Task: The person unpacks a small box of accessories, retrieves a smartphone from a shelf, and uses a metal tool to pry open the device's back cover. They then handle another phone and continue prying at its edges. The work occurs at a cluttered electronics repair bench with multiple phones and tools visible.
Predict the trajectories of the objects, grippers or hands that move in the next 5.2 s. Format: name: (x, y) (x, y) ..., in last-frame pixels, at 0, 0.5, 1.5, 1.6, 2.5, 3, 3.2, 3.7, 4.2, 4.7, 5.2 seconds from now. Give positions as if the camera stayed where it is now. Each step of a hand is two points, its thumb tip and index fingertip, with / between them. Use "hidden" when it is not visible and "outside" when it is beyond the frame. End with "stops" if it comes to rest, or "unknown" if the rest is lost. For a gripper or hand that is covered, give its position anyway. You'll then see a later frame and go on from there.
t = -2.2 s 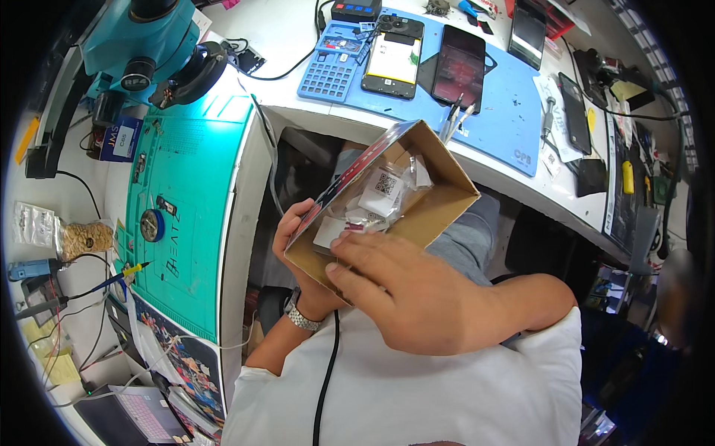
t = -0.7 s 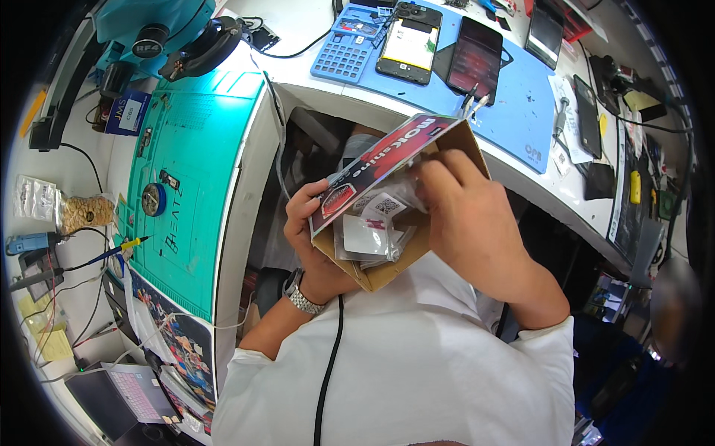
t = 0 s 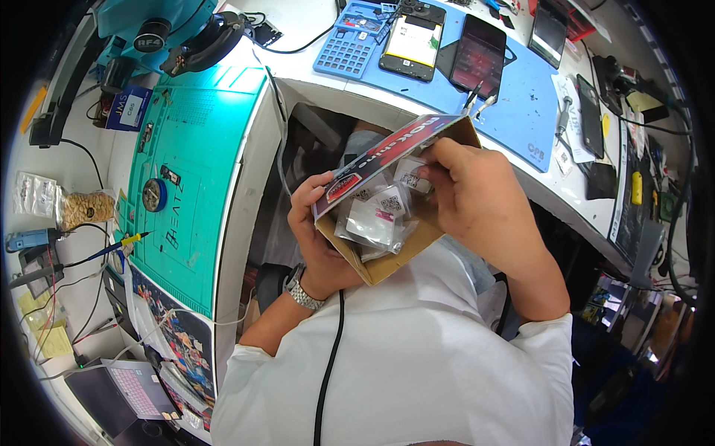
open MOKshine cardboard box: (393, 198) (387, 192) (402, 201) (409, 205) (392, 198) (374, 166) (362, 168) (382, 186) (390, 194) stops
long clear packet with barcode label: hidden hidden hidden hidden (483, 176) (352, 212) (299, 228) (204, 258) stops
small square packet with QR label: hidden hidden hidden hidden hidden (159, 268) (173, 284) stops
bunch of clear parts packets: (382, 210) (401, 192) (389, 227) (391, 238) (372, 216) (361, 189) (349, 188) (362, 233) (395, 231) (391, 230) (406, 211)
left hand: (398, 257)/(320, 188) (395, 249)/(313, 183) (399, 261)/(325, 203) (400, 266)/(331, 208) (394, 253)/(309, 196) (351, 238)/(281, 196) (346, 238)/(277, 203) (394, 248)/(306, 197) (397, 258)/(315, 198) stops
right hand: (432, 178)/(429, 163) (465, 181)/(460, 181) (462, 208)/(467, 195) (453, 204)/(453, 190) (491, 184)/(501, 170) (183, 270)/(172, 229) (221, 287)/(214, 256) (381, 224)/(375, 208) (427, 218)/(414, 206) (427, 222)/(404, 213) (441, 212)/(446, 209)

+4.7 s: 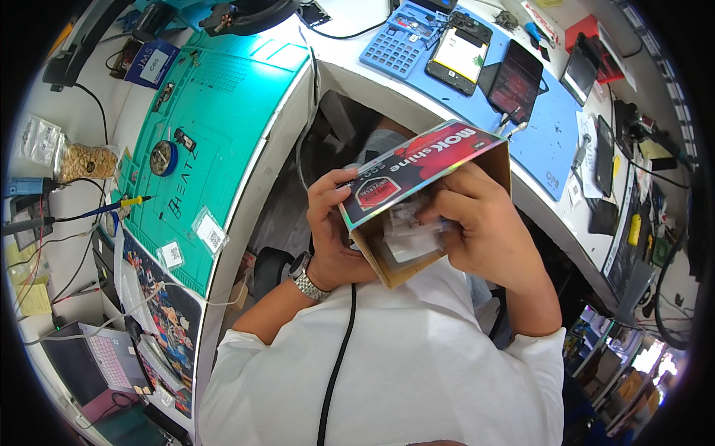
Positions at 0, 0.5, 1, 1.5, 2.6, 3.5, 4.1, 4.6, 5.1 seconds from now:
open MOKshine cardboard box: (418, 198) (418, 199) (428, 206) (426, 206) (417, 200) (303, 160) (236, 142) (310, 150) (328, 151)
bunch of clear parts packets: (413, 232) (432, 215) (415, 239) (410, 236) (445, 230) (316, 181) (235, 131) (309, 144) (329, 145)
left hand: (409, 262)/(348, 188) (408, 257)/(344, 188) (410, 268)/(364, 196) (410, 264)/(370, 193) (411, 262)/(352, 189) (324, 222)/(265, 188) (265, 184)/(182, 182) (320, 201)/(282, 180) (333, 203)/(278, 170)
right hand: (448, 230)/(431, 217) (463, 222)/(473, 220) (442, 237)/(421, 199) (430, 227)/(427, 189) (436, 242)/(472, 237) (491, 138)/(509, 126) (449, 109)/(450, 102) (476, 80)/(469, 64) (445, 64)/(428, 33)

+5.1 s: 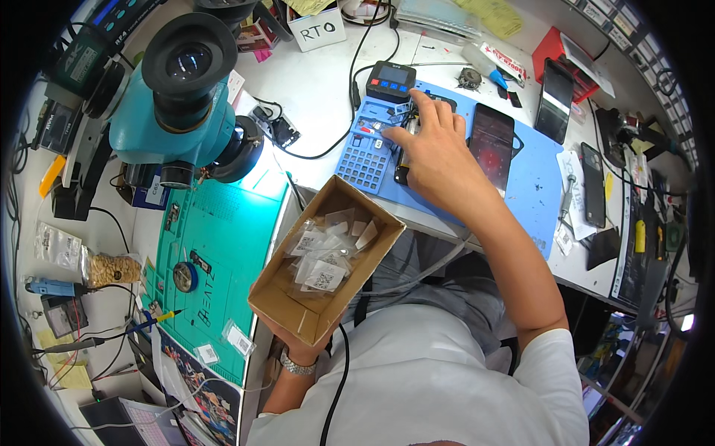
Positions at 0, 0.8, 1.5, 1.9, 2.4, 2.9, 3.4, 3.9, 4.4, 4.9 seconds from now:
open MOKshine cardboard box: (326, 260) (353, 265) (378, 287) (377, 286) (378, 285) (388, 292) (388, 288) (388, 285) (389, 284) (346, 258)
bunch of clear parts packets: (326, 254) (348, 258) (376, 278) (379, 276) (377, 273) (396, 291) (399, 273) (415, 256) (421, 249) (395, 251)
left hand: (339, 303)/(286, 285) (365, 311)/(275, 278) (390, 329)/(313, 280) (390, 328)/(314, 283) (387, 326)/(307, 284) (391, 333)/(313, 292) (393, 330)/(315, 289) (393, 326)/(321, 285) (393, 325)/(321, 279) (363, 309)/(301, 265)
right hand: (414, 157)/(393, 128) (431, 229)/(415, 225) (408, 245)/(397, 240) (409, 244)/(403, 238) (428, 275)/(417, 264) (440, 287)/(426, 287) (460, 265)/(434, 269) (450, 249)/(452, 245) (455, 246)/(452, 240) (395, 309)/(389, 278)

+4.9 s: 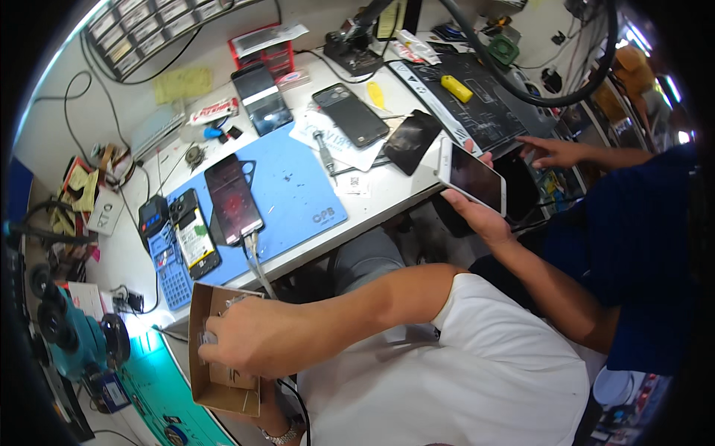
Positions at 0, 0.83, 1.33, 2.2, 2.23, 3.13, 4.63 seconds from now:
open MOKshine cardboard box: (227, 351) (194, 368) (192, 371) (180, 392) (180, 392) (164, 427) (159, 411)
bunch of clear parts packets: (212, 332) hidden hidden (160, 337) (160, 337) hidden hidden
left hand: (272, 374)/(208, 378) (249, 383)/(204, 371) (247, 387)/(204, 374) (221, 407)/(170, 423) (219, 409)/(170, 424) (193, 427)/outside (157, 321)/(159, 308)
right hand: (252, 366)/(226, 350) (229, 377)/(199, 337) (236, 366)/(199, 341) (226, 372)/(180, 347) (227, 372)/(180, 348) (246, 359)/(196, 337) (277, 231)/(270, 220)

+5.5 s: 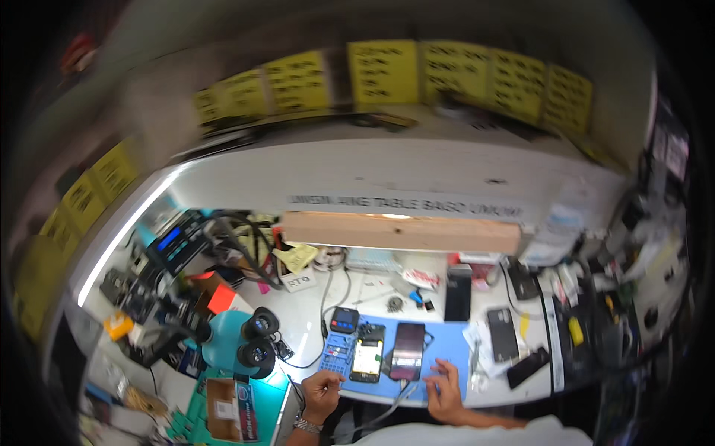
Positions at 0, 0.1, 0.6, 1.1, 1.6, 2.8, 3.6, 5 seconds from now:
left hand: (332, 375)/(337, 385) (340, 384)/(342, 396) (384, 373)/(380, 370) (344, 312)/(332, 291) unknown
right hand: (424, 387)/(423, 383) (421, 388)/(420, 384) (428, 370)/(429, 366) (407, 365)/(409, 358) unknown

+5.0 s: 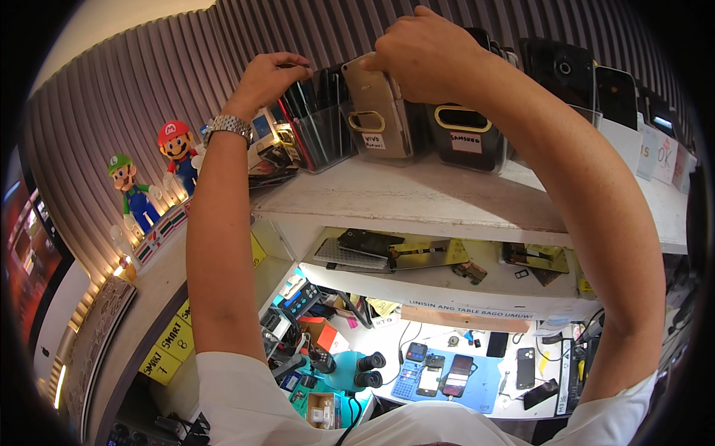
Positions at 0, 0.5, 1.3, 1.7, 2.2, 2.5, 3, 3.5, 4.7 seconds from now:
black smartphone: (316, 111) (316, 112) (286, 71) (292, 71) (310, 115) (317, 112) (320, 112) stops
left hand: (306, 72)/(305, 67) (306, 71)/(310, 64) (259, 35)/(276, 22) (267, 34)/(284, 23) (306, 62)/(316, 59) (314, 65)/(321, 66) (323, 72)/(338, 66) (329, 79)/(326, 72) (323, 70)/(320, 69)
right hand: (403, 77)/(396, 68) (404, 77)/(396, 68) (398, 74)/(390, 69) (384, 76)/(394, 67) (396, 77)/(401, 68) (413, 64)/(384, 63) (419, 57)/(379, 56) (417, 56)/(381, 58) (412, 72)/(386, 70)

